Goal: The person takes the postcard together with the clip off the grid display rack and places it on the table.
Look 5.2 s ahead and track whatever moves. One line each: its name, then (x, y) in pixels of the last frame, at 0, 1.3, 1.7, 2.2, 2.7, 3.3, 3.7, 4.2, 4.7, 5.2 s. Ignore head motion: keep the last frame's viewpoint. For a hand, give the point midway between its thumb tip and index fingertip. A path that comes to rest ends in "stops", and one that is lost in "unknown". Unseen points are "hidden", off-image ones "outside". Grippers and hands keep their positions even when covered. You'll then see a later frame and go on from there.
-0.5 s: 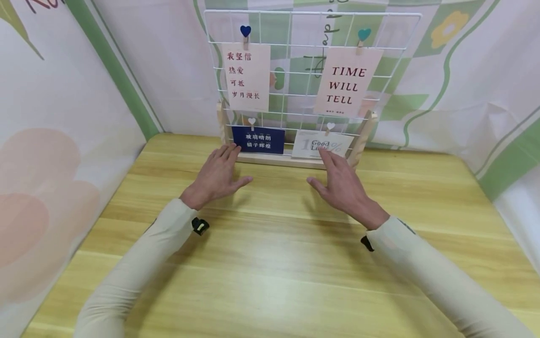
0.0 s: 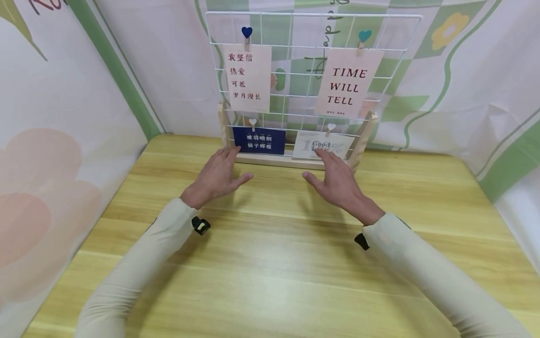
left hand: (257, 160) (253, 152) (251, 149) (249, 143) (246, 138) (245, 138) (244, 134) (243, 131) (244, 127) (244, 122)
right hand: (321, 162) (307, 152) (303, 148) (298, 143) (295, 138) (291, 132) (288, 128) (287, 123) (285, 118) (282, 114)

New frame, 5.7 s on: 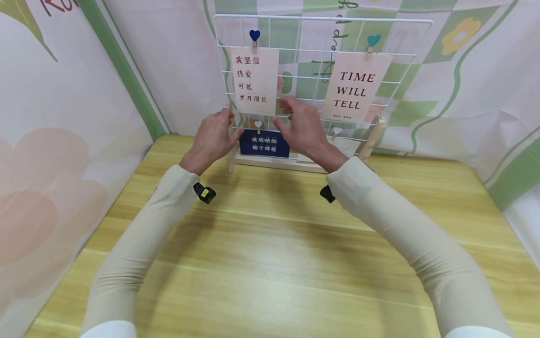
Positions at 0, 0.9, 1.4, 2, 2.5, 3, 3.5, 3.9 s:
left hand: (249, 123) (249, 117) (248, 114) (247, 108) (245, 103) (246, 99) (246, 95) (246, 94)
right hand: (285, 109) (278, 97) (277, 88) (277, 76) (274, 61) (271, 50) (266, 37) (261, 33)

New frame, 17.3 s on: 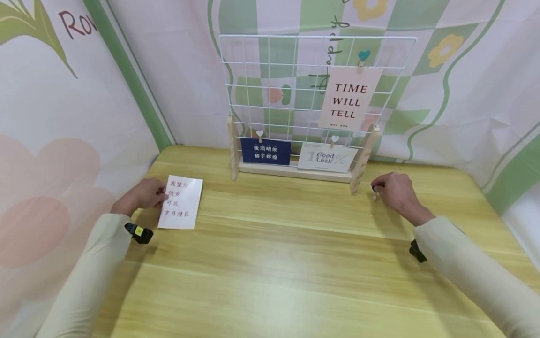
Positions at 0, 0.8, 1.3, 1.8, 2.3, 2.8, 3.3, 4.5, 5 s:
white postcard with red Chinese text: (181, 202) (174, 209) (169, 213) (166, 216) (165, 220) (164, 221) (163, 223) stops
left hand: (178, 199) (172, 205) (168, 209) (166, 211) (164, 214) (163, 216) (161, 216) stops

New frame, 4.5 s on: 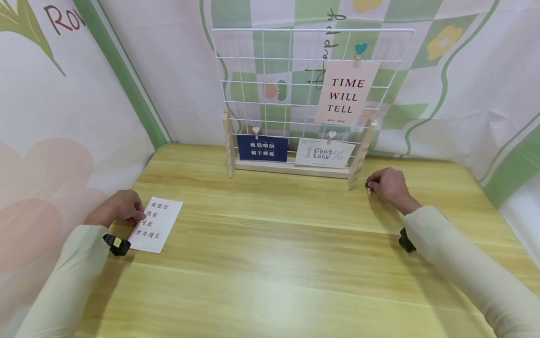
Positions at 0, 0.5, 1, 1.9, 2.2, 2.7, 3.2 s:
left hand: (154, 218) (154, 218) (157, 211) (182, 193) (190, 186) (203, 179) (216, 171)
right hand: (379, 182) (379, 182) (381, 181) (388, 172) (390, 167) (393, 161) (397, 147)

